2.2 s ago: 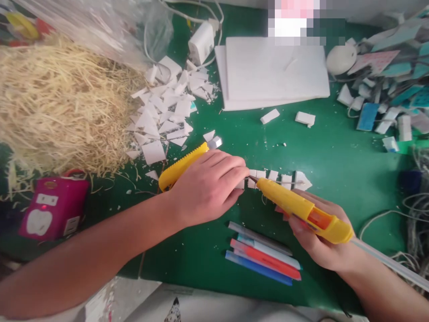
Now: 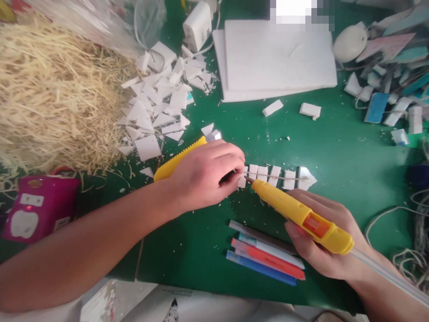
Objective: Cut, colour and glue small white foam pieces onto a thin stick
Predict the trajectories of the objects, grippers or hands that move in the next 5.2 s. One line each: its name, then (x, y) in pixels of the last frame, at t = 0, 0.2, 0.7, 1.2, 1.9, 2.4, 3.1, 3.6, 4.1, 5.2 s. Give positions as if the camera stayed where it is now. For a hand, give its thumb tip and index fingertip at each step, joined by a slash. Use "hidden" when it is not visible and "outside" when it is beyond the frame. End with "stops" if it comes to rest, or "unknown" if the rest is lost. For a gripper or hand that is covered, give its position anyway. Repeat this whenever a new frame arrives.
yellow hot glue gun: (303, 216) (302, 216) (296, 214) (296, 214) (300, 214) (298, 209) (296, 211) (295, 213) (293, 211) (297, 216)
left hand: (237, 168)/(236, 177) (237, 169)/(236, 177) (237, 168)/(235, 176) (236, 168)/(235, 176) (237, 168)/(235, 177) (237, 169)/(236, 176) (236, 173)/(255, 160) stops
right hand: (286, 218)/(288, 225) (285, 219)/(286, 224) (282, 216)/(293, 228) (280, 216)/(294, 227) (283, 216)/(298, 229) (279, 214)/(285, 222) (280, 216)/(287, 224) (279, 217)/(282, 222) (279, 216)/(287, 227) (281, 218)/(296, 233)

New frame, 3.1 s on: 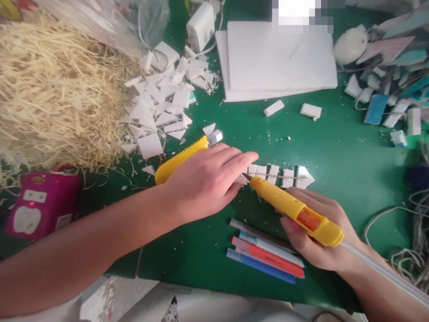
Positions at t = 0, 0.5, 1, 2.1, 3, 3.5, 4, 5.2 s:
yellow hot glue gun: (296, 209) (295, 210) (294, 209) (297, 214) (339, 223) (373, 231) outside (416, 166)
right hand: (280, 215)/(287, 223) (280, 215)/(282, 220) (279, 214)/(287, 225) (281, 216)/(296, 231) unknown

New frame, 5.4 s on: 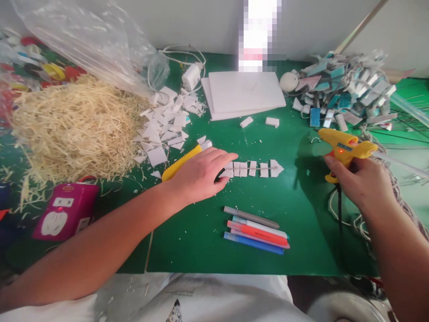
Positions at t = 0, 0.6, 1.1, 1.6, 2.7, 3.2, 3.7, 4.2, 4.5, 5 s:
yellow utility knife: (184, 159) (184, 159) (184, 159) (184, 159) (184, 159) (189, 159) (190, 159) (190, 156) (190, 145) (191, 134)
fish-shaped chain of white foam pieces: (247, 169) (248, 169) (247, 168) (247, 166) (246, 160) stops
left hand: (223, 172)/(236, 159) (222, 170)/(234, 159) (220, 169)/(233, 158) (221, 161)/(237, 149) (205, 140)/(205, 127) (184, 166)/(181, 164) (187, 168)/(185, 165) (185, 167)/(182, 157) (198, 157)/(182, 147) (191, 140)/(183, 136)
right hand: (323, 161)/(341, 172) (340, 186)/(339, 186) (277, 174)/(272, 159) (272, 180)/(280, 174) (265, 185)/(267, 176) (271, 184)/(272, 177) unknown

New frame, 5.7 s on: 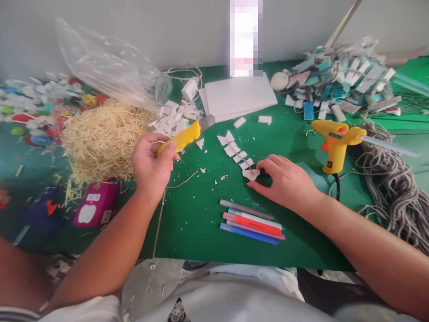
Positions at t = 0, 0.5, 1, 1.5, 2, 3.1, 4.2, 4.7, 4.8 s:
yellow utility knife: (184, 139) (184, 140) (185, 140) (171, 135) (192, 134) (190, 148) (208, 189) stops
left hand: (177, 142)/(167, 142) (177, 138)/(177, 138) (168, 129)/(173, 148) (185, 146)/(184, 146) (196, 146)/(199, 146) (179, 156)/(180, 141) (207, 204)/(206, 189) (209, 202)/(204, 192) (210, 203)/(199, 191)

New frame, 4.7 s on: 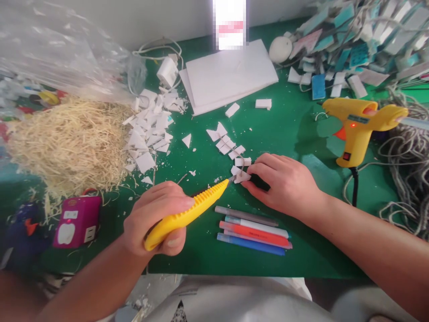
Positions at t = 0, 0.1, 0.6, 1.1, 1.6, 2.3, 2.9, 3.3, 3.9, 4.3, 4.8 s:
yellow utility knife: (190, 212) (190, 211) (192, 214) (196, 220) (199, 215) (197, 214) (186, 232) (194, 226) (207, 236) (219, 245) (208, 238)
left hand: (189, 235)/(187, 212) (191, 233)/(183, 210) (200, 221)/(195, 209) (232, 195)/(232, 190) (232, 187)/(235, 187) (235, 185)/(229, 184) (226, 193)/(231, 189) (231, 193)/(233, 189) (238, 200)/(240, 195) (240, 207)/(242, 201) (235, 198)/(240, 196)

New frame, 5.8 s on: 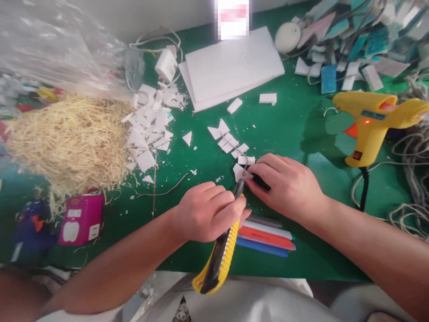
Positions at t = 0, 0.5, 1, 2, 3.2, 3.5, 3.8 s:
yellow utility knife: (223, 244) (208, 229) (206, 226) (180, 197) (191, 201) stops
left hand: (245, 207)/(244, 203) (244, 196)/(243, 187) (238, 186)/(245, 185) (227, 184)/(232, 180) (233, 187)/(237, 181) stops
right hand: (248, 174)/(252, 177) (248, 175)/(248, 175) (247, 175)/(248, 178) (245, 179)/(244, 172) stops

